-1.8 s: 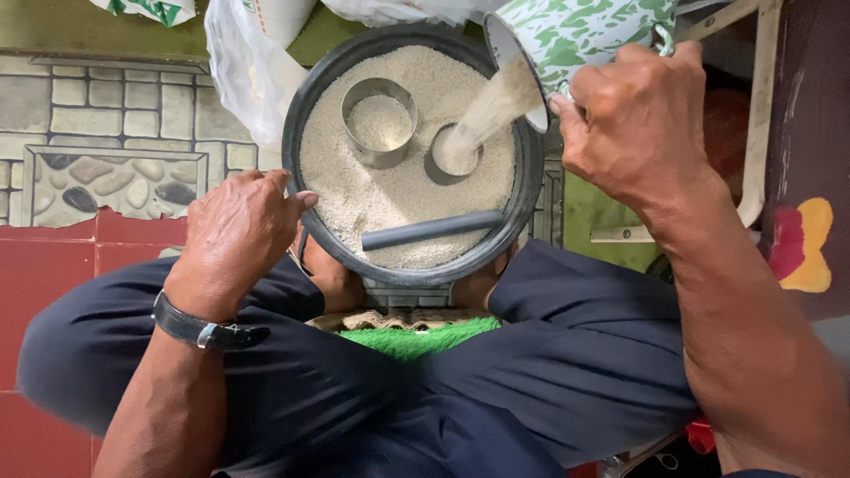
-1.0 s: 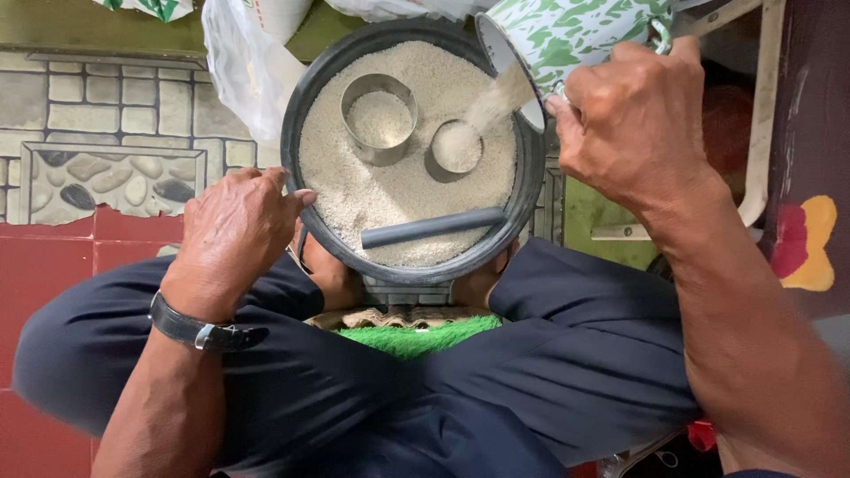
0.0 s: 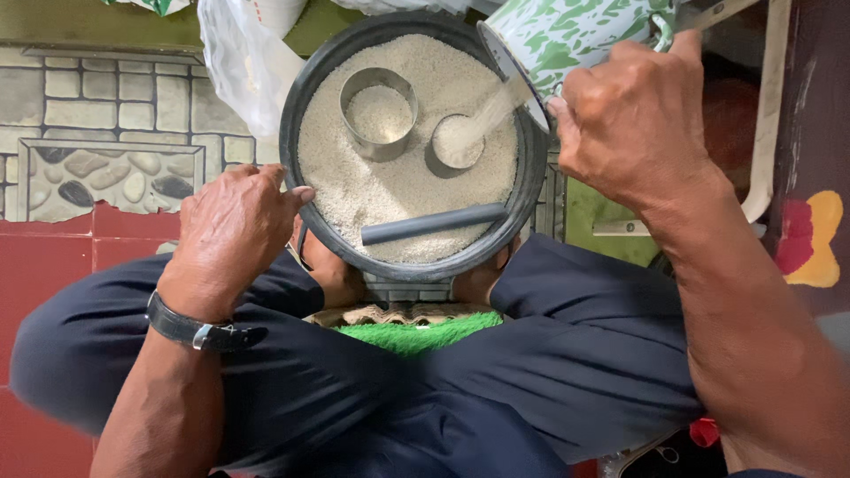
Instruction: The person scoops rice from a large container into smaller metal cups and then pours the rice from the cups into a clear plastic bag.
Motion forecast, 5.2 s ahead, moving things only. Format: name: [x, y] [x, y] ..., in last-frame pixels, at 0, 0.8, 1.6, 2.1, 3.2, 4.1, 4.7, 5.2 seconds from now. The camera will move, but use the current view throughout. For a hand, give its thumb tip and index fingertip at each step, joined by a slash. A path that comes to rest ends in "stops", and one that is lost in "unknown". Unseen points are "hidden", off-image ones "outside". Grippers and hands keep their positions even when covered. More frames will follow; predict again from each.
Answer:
green and white enamel mug: [568, 42] [552, 44] [490, 27] [461, 53] [455, 58] stops
gray plastic pipe: [433, 223] [433, 223] [433, 223] [433, 223] [430, 213] [453, 131] [444, 197] [423, 219]
left hand: [308, 199]/[274, 197] [308, 197]/[275, 197] [299, 197]/[267, 189] [296, 193]/[280, 178] [391, 232]/[390, 224] [420, 164]/[396, 177] [400, 211]/[395, 201] [377, 200]/[371, 192]
right hand: [556, 109]/[590, 111] [574, 122]/[574, 127] [526, 42]/[542, 52] [495, 70]/[503, 79] [465, 215]/[460, 202] [482, 123]/[492, 113] [483, 177]/[498, 171] [431, 167]/[471, 121]

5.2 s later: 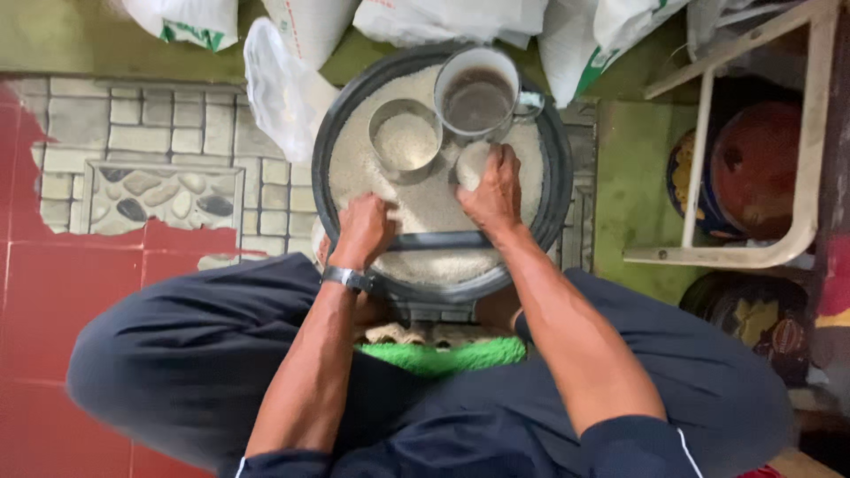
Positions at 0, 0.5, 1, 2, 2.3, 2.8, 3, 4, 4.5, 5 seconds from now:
small metal measuring cup: [475, 166] [478, 177] [481, 186] [482, 115] [472, 98] [463, 90] [465, 87] [473, 63] [457, 51] [453, 54]
left hand: [400, 222]/[394, 214] [435, 178]/[445, 193] [447, 172]/[457, 166] [350, 177]/[357, 171] [249, 181]/[252, 178] [236, 156]/[215, 193] [207, 182]/[212, 181] [208, 181]/[214, 178] [218, 159]/[199, 197] [197, 162]/[195, 187]
right hand: [453, 191]/[493, 147] [458, 204]/[490, 146] [494, 188]/[508, 162] [503, 113]/[517, 100] [491, 94]/[509, 74] [475, 80]/[500, 54] [475, 78]/[507, 50] [482, 47]/[529, 71] [464, 41]/[519, 57] [457, 43]/[505, 53]

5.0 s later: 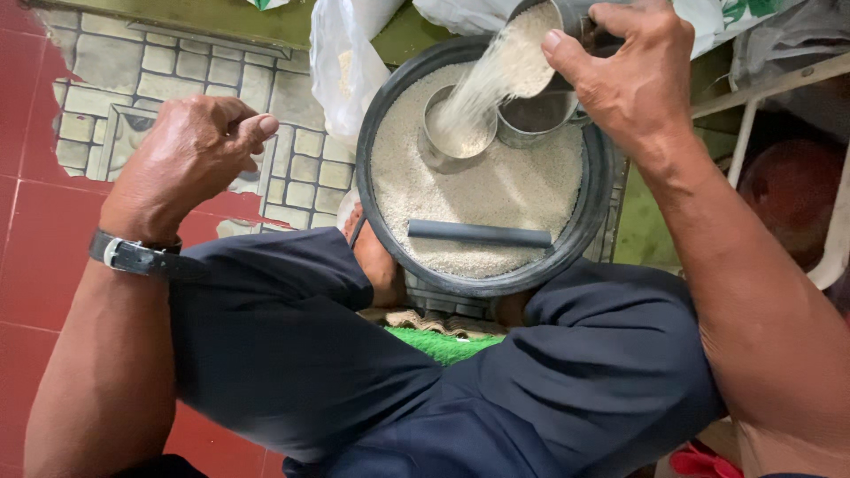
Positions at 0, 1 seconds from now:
right hand: [549, 36]/[596, 52] [553, 30]/[613, 53]

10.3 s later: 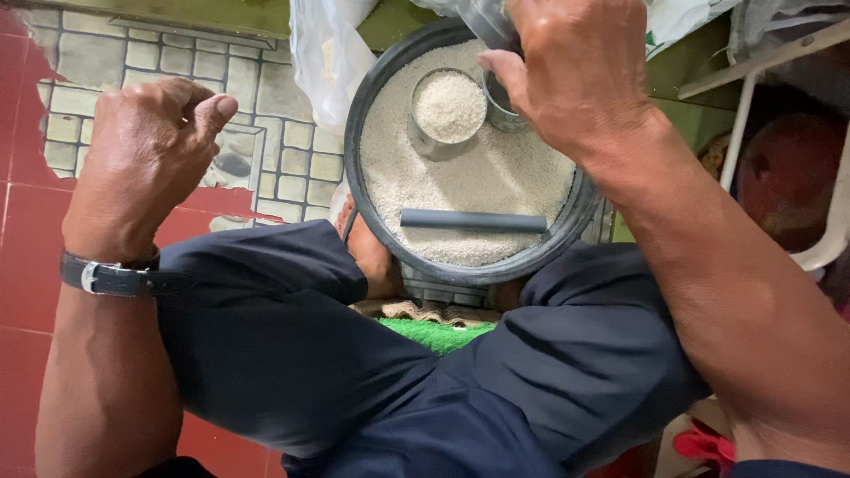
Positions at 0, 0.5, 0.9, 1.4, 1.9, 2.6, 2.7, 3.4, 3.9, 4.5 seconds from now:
green and white enamel mug: [502, 101] [502, 101] [502, 101] [502, 101] [571, 95] [582, 107] stops
small metal measuring cup: [491, 20] [577, 74] [529, 173] [519, 170] stops
clear plastic bag: hidden hidden hidden hidden hidden outside outside outside outside [771, 55]
left hand: [229, 102]/[214, 124] [229, 105]/[219, 114] [238, 102]/[205, 147] [245, 110]/[218, 144] [255, 109]/[239, 139] [288, 107]/[275, 121] [299, 107]/[280, 131] [305, 110]/[281, 129] [366, 75]/[326, 92] [581, 47]/outside
right hand: [479, 62]/[522, 16] [597, 81]/[616, 94] [538, 167]/[544, 151] [582, 113]/[589, 84] [596, 148]/[591, 157] [638, 23]/[645, 29] outside unknown

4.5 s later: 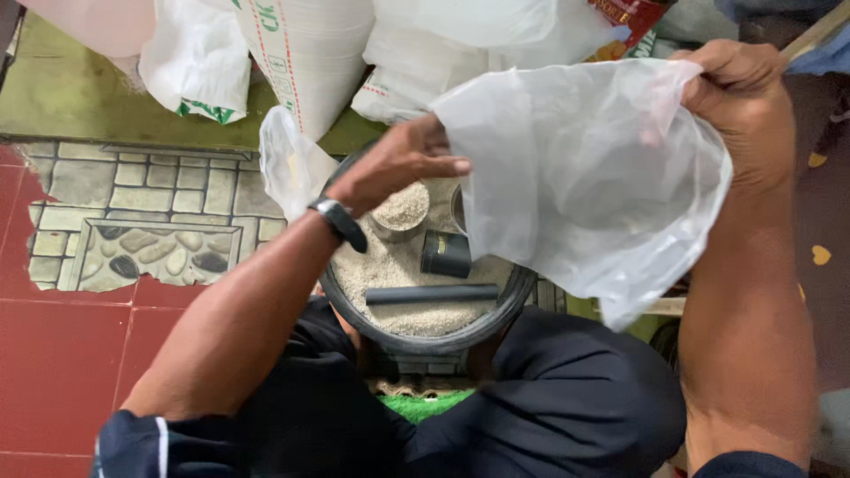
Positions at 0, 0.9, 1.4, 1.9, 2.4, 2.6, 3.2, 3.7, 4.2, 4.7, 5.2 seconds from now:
clear plastic bag: [584, 173] [529, 89] [511, 83] [490, 106] [477, 106] [478, 125] [468, 179] [457, 181] [470, 207] [463, 176] [488, 140]
left hand: [469, 167]/[473, 129] [453, 102]/[477, 103] [436, 109]/[462, 105] [451, 134]/[457, 143] [446, 106]/[436, 145] [445, 108]/[454, 129] [432, 124]/[430, 140] [424, 116]/[423, 131] [446, 126]/[439, 141] [434, 121]/[455, 161] [420, 135]/[402, 130]
right hand: [679, 85]/[666, 82] [435, 148]/[448, 97] [444, 150]/[452, 130] [472, 147]/[470, 157] [451, 153]/[439, 142] [477, 122]/[473, 114] [499, 119]/[506, 115] [474, 140]/[491, 117] [483, 154]/[487, 125] [528, 179]/[548, 183] [555, 99]/[563, 104]

